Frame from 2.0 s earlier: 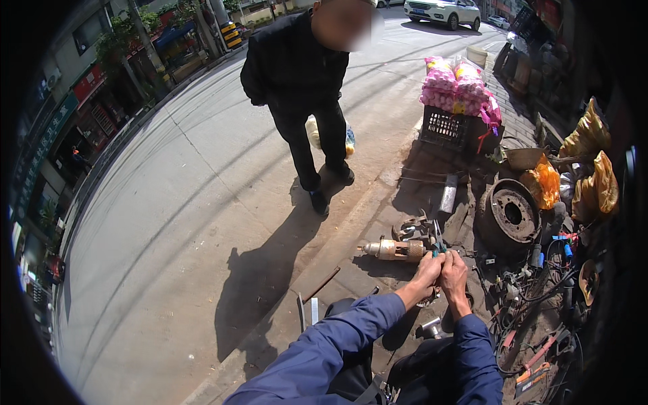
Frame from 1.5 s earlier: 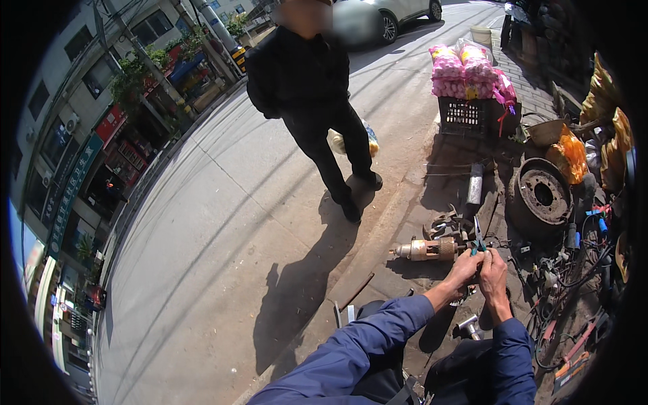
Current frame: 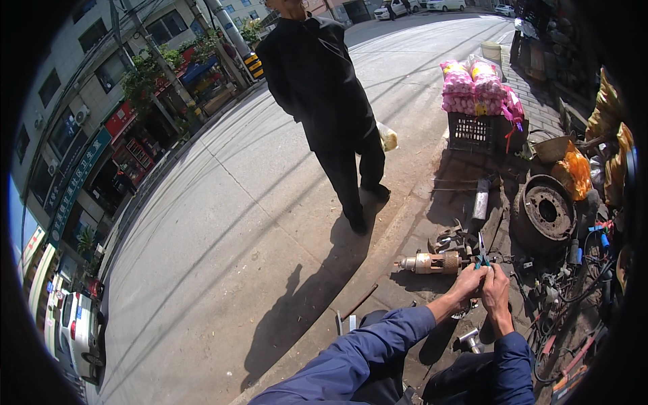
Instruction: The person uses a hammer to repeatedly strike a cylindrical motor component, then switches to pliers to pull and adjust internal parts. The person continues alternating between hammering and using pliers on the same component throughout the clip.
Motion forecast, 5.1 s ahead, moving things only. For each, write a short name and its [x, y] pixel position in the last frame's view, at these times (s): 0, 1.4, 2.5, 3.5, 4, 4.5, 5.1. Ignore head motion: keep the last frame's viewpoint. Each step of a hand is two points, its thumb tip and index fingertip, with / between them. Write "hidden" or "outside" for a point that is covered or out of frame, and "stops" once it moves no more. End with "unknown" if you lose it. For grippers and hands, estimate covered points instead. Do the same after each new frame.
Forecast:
teal-handled needle-nose pliers: [482, 257] [481, 257] [483, 270] [488, 269] stops
right hand: [492, 265]/[486, 267] [488, 266]/[485, 268] [469, 283]/[487, 260] [484, 277]/[489, 267] [485, 277]/[490, 265] [486, 283]/[491, 260] [484, 285]/[488, 258]

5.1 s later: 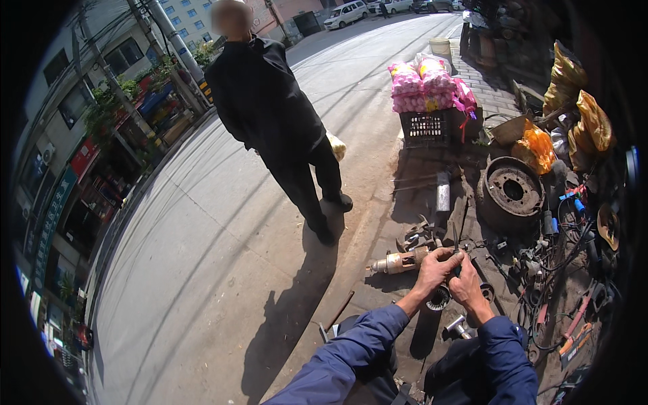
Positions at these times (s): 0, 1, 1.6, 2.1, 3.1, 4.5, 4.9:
right hand: [456, 274]/[456, 248] [450, 274]/[453, 258] [448, 273]/[454, 261] [446, 275]/[453, 264] [451, 278]/[458, 268] stops

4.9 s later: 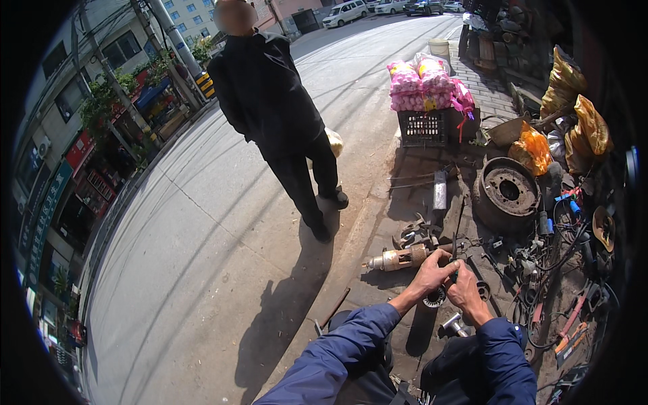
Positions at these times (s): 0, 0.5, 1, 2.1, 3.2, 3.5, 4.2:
teal-handled needle-nose pliers: [454, 259] [449, 261] [441, 245] [432, 247] [427, 269] [432, 266] [454, 260]
left hand: [457, 262]/[452, 258] [455, 264]/[448, 259] [443, 253]/[440, 251] [428, 233]/[439, 245] [429, 255]/[437, 258] [438, 259]/[444, 263] [456, 262]/[452, 269]
right hand: [447, 275]/[454, 267] [442, 278]/[451, 268] [432, 279]/[446, 261] [465, 241]/[462, 259] [436, 272]/[446, 258] [439, 273]/[445, 267] [453, 273]/[456, 270]

